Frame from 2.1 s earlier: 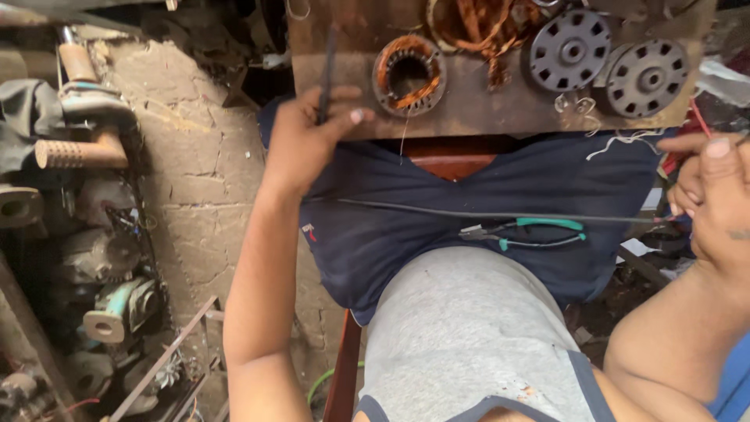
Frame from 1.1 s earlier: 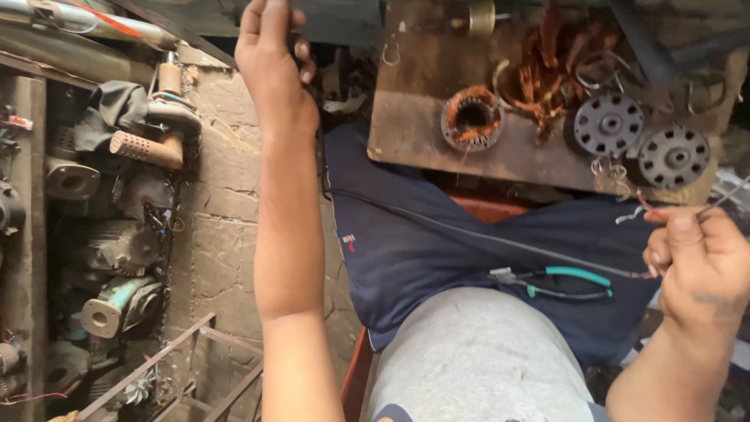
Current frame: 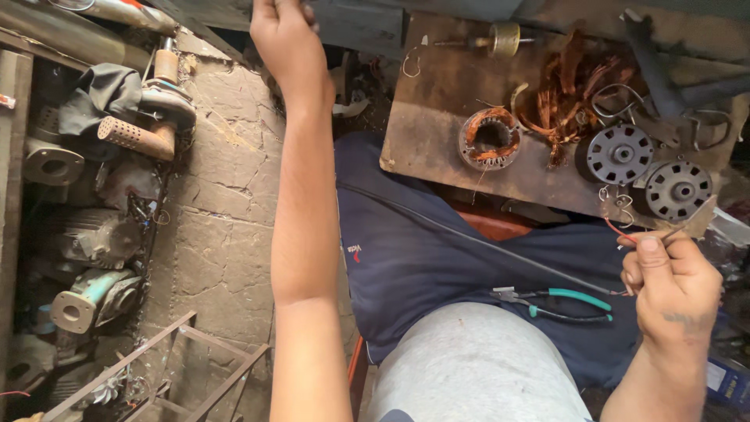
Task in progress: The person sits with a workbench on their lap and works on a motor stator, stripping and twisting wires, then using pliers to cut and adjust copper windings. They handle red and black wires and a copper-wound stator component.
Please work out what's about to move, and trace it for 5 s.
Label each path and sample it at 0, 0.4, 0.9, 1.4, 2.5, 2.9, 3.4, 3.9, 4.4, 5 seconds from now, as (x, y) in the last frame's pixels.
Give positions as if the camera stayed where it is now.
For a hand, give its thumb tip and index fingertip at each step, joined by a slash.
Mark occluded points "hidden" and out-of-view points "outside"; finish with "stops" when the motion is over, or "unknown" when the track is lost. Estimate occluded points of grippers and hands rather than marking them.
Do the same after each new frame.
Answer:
left hand: outside outside/(317, 3) outside outside outside outside outside outside outside outside/(294, 4)
right hand: (648, 236)/(629, 246) (644, 234)/(625, 244) (636, 232)/(620, 242) (628, 236)/(613, 241) (624, 236)/(608, 240) (619, 237)/(604, 240) (632, 243)/(612, 248) stops

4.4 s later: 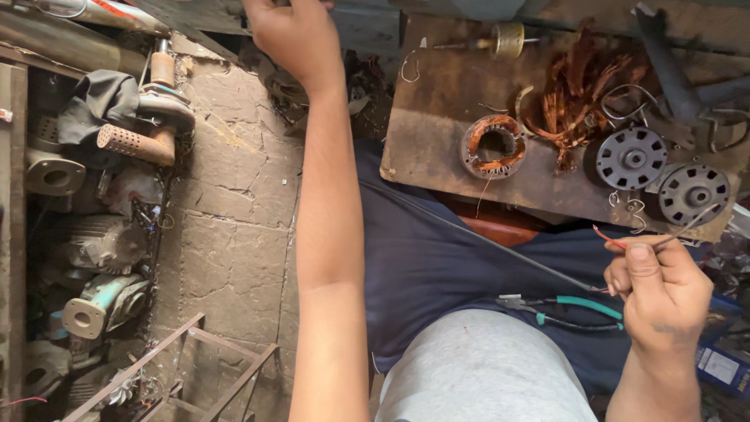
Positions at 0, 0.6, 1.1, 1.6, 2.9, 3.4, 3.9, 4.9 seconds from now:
black cable with red and black leads: (455, 227) (451, 225) (454, 228) (461, 221) (417, 208) (426, 214) (424, 209) (420, 208)
copper-wound motor stator: (493, 145) (493, 145) (493, 145) (493, 145) (508, 163) (525, 167) stops
left hand: outside outside outside/(289, 4) outside (506, 202)/(462, 123) (534, 275)/(538, 257) (483, 258)/(483, 268) (489, 270)/(492, 269)
right hand: (639, 242)/(617, 249) (636, 243)/(615, 248) (638, 240)/(617, 249) (669, 244)/(635, 253) (582, 265)/(559, 271) (559, 266)/(541, 272) (552, 262)/(544, 247) (525, 264)/(524, 255)

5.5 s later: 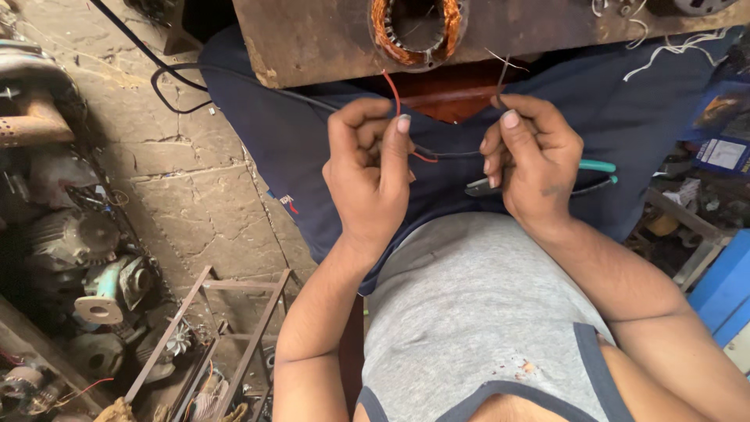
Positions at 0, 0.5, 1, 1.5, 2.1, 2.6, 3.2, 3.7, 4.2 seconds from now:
left hand: (400, 121)/(384, 105) (412, 119)/(398, 111) (422, 104)/(408, 98) (425, 102)/(410, 93) (428, 104)/(415, 94) (427, 104)/(415, 95) (427, 105)/(415, 95) (422, 105)/(407, 96) (427, 117)/(415, 105)
right hand: (511, 116)/(500, 102) (504, 110)/(492, 101) (498, 114)/(486, 104) (497, 115)/(483, 106) (499, 114)/(485, 105) (501, 119)/(489, 110) (501, 115)/(489, 107) (501, 114)/(487, 108) (507, 120)/(494, 113)

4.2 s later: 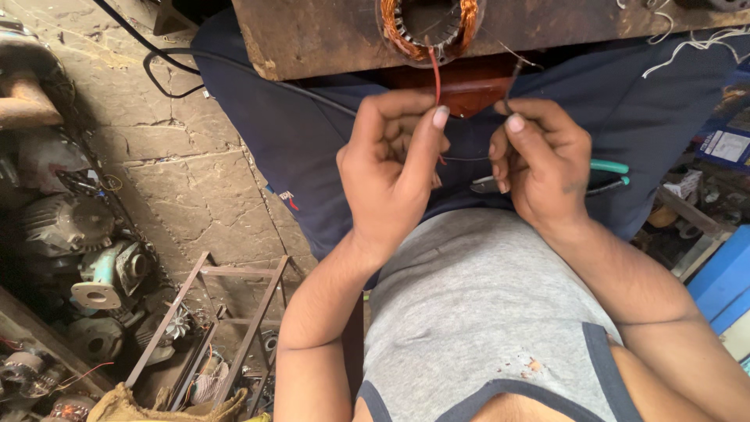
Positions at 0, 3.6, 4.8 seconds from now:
black cable with red and black leads: (302, 90) (399, 179) (402, 157)
copper-wound motor stator: (430, 19) (430, 19) (388, 90)
left hand: (437, 118)/(425, 105) (385, 111)/(311, 53) (317, 55)/(435, 20)
right hand: (518, 120)/(504, 111) (726, 30)/outside (477, 143)/(488, 131)

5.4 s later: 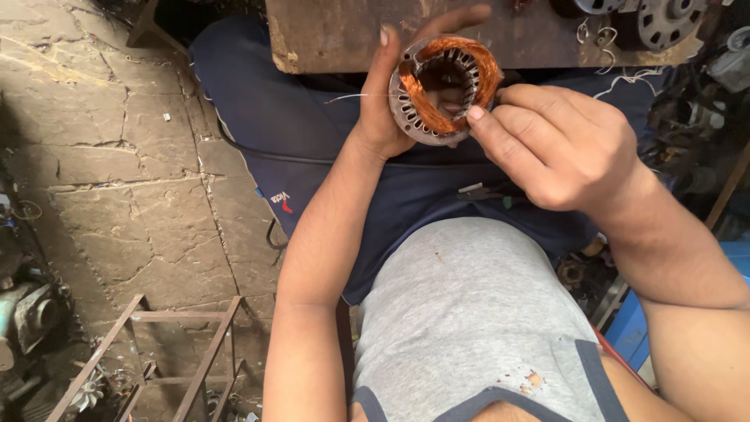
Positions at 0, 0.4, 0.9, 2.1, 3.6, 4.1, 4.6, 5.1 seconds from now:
copper-wound motor stator: (445, 89) (445, 85) (456, 82) (450, 61) (420, 24) (427, 16) stops
left hand: (379, 29)/(474, 21) (380, 28)/(474, 12) (388, 28)/(459, 10) (389, 39)/(424, 16) (430, 70)/(441, 65) (423, 88)/(428, 79) (416, 82)/(424, 69) (420, 77)/(427, 65)
right hand: (479, 113)/(476, 105) (469, 114)/(487, 100) (460, 153)/(480, 135) (481, 104)/(501, 92) (493, 53)/(501, 40) unknown

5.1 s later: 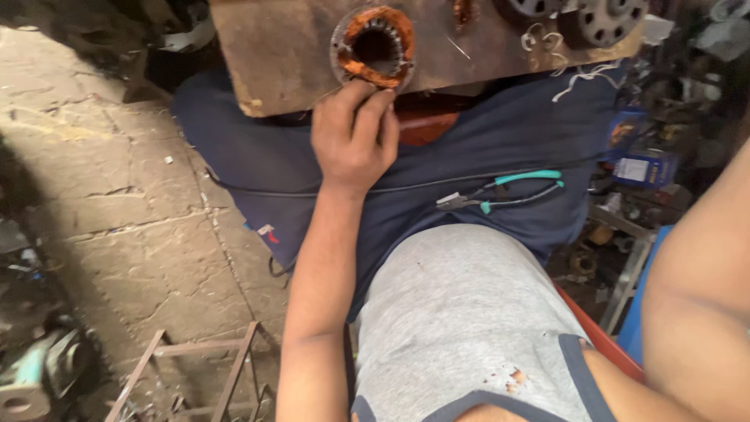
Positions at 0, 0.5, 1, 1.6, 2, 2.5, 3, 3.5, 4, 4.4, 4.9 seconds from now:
large metal scissors: hidden (545, 190) (483, 138) (474, 139) (491, 135) (532, 139) (537, 140) (481, 148) (469, 146) (471, 148) (478, 142)
left hand: (386, 103)/(388, 92) (380, 107)/(380, 96) (387, 116)/(388, 108) (386, 116)/(388, 108) (386, 119)/(384, 113) (383, 117)/(377, 110) (366, 136)/(363, 124) (386, 144)/(379, 116) (411, 158)/(404, 147) stops
right hand: (575, 136)/(574, 70) (529, 180)/(534, 134) (475, 128)/(492, 134) (471, 133)/(489, 134) (478, 134)/(498, 135) (513, 137)/(533, 132) (518, 137)/(536, 131) (473, 137)/(486, 142) (463, 140)/(481, 144) (464, 141)/(483, 147) (474, 139)/(489, 141)

